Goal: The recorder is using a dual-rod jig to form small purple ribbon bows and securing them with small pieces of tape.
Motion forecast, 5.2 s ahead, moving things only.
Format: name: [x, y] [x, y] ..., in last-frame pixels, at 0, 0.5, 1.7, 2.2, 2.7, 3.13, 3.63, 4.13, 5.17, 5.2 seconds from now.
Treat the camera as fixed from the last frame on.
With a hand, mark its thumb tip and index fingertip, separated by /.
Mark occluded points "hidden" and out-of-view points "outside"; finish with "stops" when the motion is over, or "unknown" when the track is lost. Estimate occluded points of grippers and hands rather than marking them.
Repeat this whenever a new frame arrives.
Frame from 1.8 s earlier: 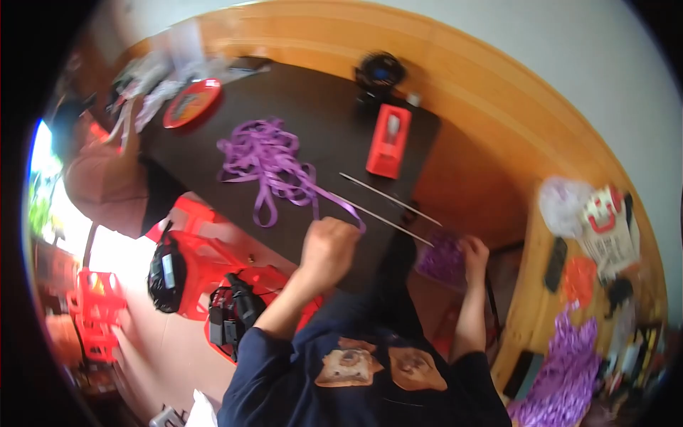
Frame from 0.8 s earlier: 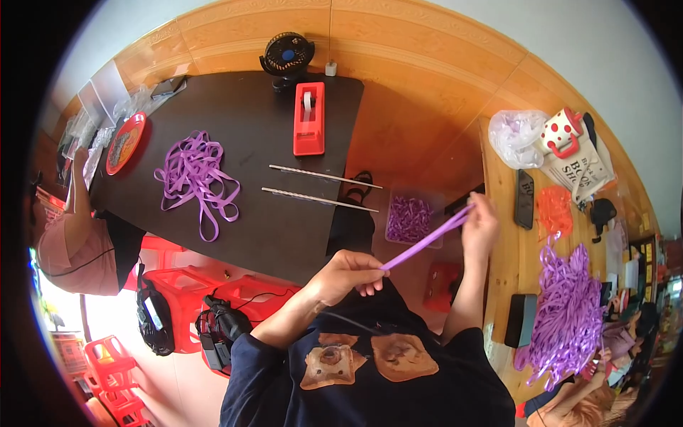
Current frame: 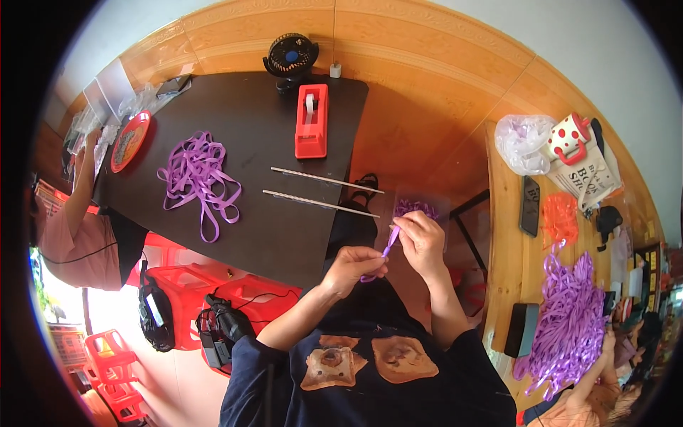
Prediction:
purple ribbon loop: [390, 244] [374, 192] [357, 252] [354, 246] [357, 250] [355, 251] [360, 250] [360, 235] [361, 244] [360, 244]
left hand: [380, 260]/[385, 261] [370, 215]/[372, 211] [346, 309]/[347, 306] [343, 305]/[342, 301] [339, 305]/[342, 291] [349, 297]/[345, 293] [362, 247]/[367, 240] [359, 248]/[369, 242] [358, 262]/[373, 267] [358, 262]/[373, 268]
right hand: [402, 229]/[399, 221] [386, 176]/[380, 171] [356, 277]/[359, 289] [350, 298]/[352, 306] [341, 313]/[342, 314] [339, 319]/[342, 321] [347, 326]/[347, 325] [385, 264]/[382, 255] [361, 238]/[360, 228] [361, 238]/[360, 228]

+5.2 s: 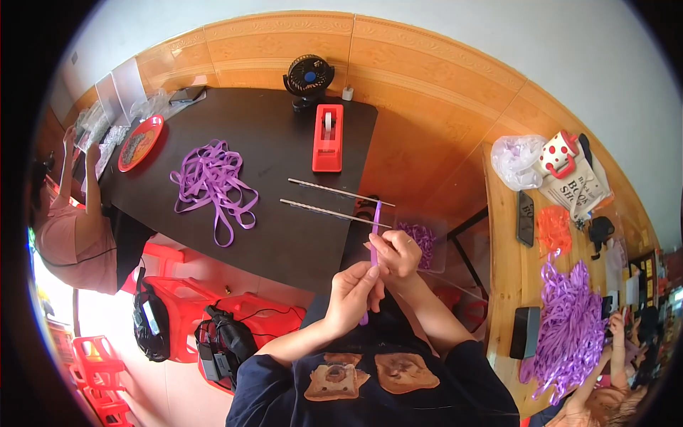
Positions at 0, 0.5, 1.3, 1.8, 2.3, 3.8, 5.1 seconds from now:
purple ribbon loop: [374, 251] [384, 182] [373, 222] [372, 227] [372, 233] [360, 235] [366, 236]
left hand: [373, 267]/[386, 273] [381, 265]/[392, 264] [375, 216]/[382, 218] [371, 232]/[379, 233] [372, 233]/[380, 234] [350, 267]/[350, 265] [356, 280]/[357, 283]
right hand: [373, 246]/[374, 236] [384, 175]/[385, 182] [377, 225]/[373, 227] [380, 272]/[379, 261] [369, 280]/[368, 270] [352, 307]/[352, 280] [366, 276]/[364, 258]

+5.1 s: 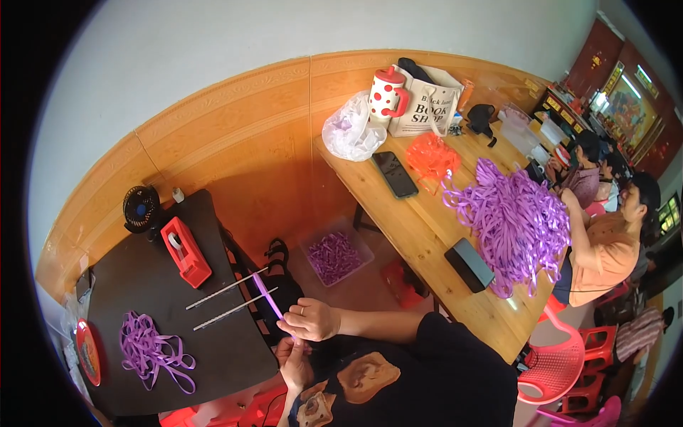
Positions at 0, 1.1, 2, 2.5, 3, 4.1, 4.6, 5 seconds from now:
purple ribbon loop: [272, 303] [276, 307] [279, 304] [263, 278] [270, 281] [260, 286] stops
left hand: [296, 339]/[299, 341] [298, 345]/[299, 345] [300, 344]/[308, 344] [280, 299]/[286, 293] [267, 280]/[258, 270] [265, 297]/[265, 284] [266, 299]/[267, 289] [265, 298]/[267, 295]
right hand: [298, 333]/[283, 323] [293, 336]/[287, 334] [299, 335]/[292, 332] [251, 267]/[252, 266] [257, 268]/[261, 271] [276, 300]/[271, 301] [273, 304]/[270, 308] [271, 303]/[269, 308]

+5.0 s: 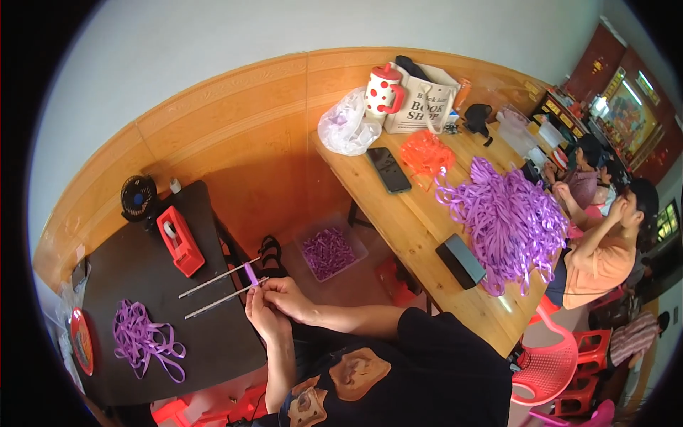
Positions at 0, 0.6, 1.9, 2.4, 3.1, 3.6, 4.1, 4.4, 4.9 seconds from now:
purple ribbon loop: [252, 275] [251, 276] [254, 274] [257, 276] [259, 278] [261, 281] [264, 283] [265, 285] [257, 275]
piece of clear tape: hidden hidden hidden hidden [182, 237] [194, 249] [192, 253] [206, 252] [259, 272]
left hand: [256, 289]/[258, 286] [254, 291]/[258, 287] [249, 292]/[261, 289] [243, 290]/[267, 280] [239, 284]/[271, 278] [244, 288]/[262, 272] [248, 290]/[263, 273] [244, 288]/[271, 276] [240, 291]/[268, 280]
right hand: [262, 294]/[259, 299] [258, 294]/[259, 300] [264, 290]/[265, 295] [286, 260]/[283, 261] [185, 245]/[189, 249] [199, 258]/[202, 261] [198, 264]/[201, 265] [210, 260]/[212, 259] [266, 272]/[269, 270]

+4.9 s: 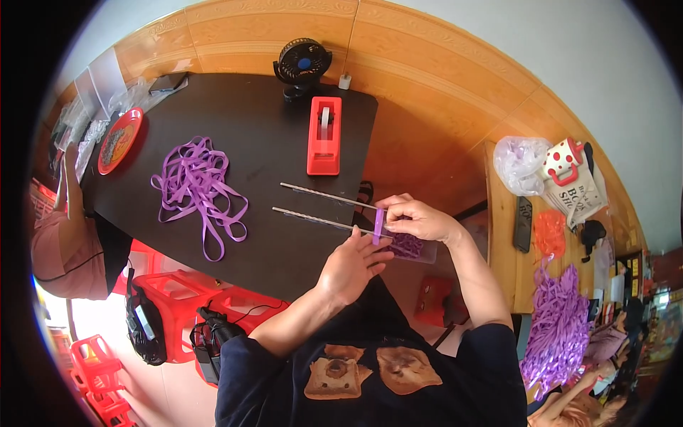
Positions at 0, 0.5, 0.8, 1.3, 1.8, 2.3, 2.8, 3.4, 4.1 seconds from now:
right hand: [390, 229]/[392, 229] [383, 228]/[390, 227] [383, 228]/[391, 227] [380, 225]/[392, 227] [379, 225]/[389, 227] [399, 217]/[386, 224] [408, 217]/[390, 221] [393, 222]/[373, 227] [384, 229]/[365, 226]

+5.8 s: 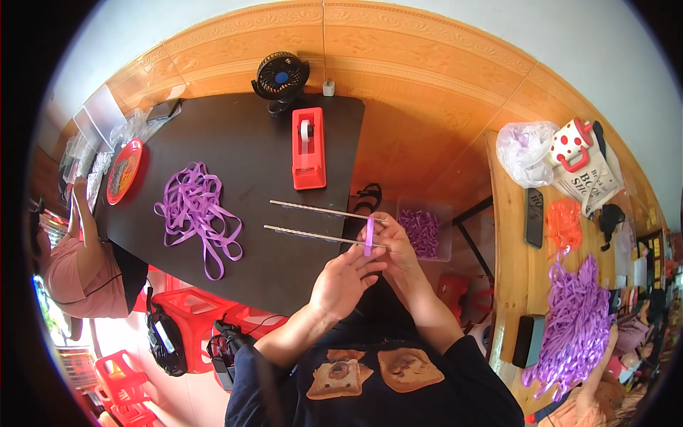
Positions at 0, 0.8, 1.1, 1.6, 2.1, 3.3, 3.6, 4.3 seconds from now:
right hand: [371, 236]/[371, 218] [384, 237]/[388, 221] [393, 227]/[387, 218] [383, 234]/[384, 216] [364, 230]/[363, 212] [372, 230]/[377, 199] [376, 224]/[364, 208] [398, 219]/[401, 217]

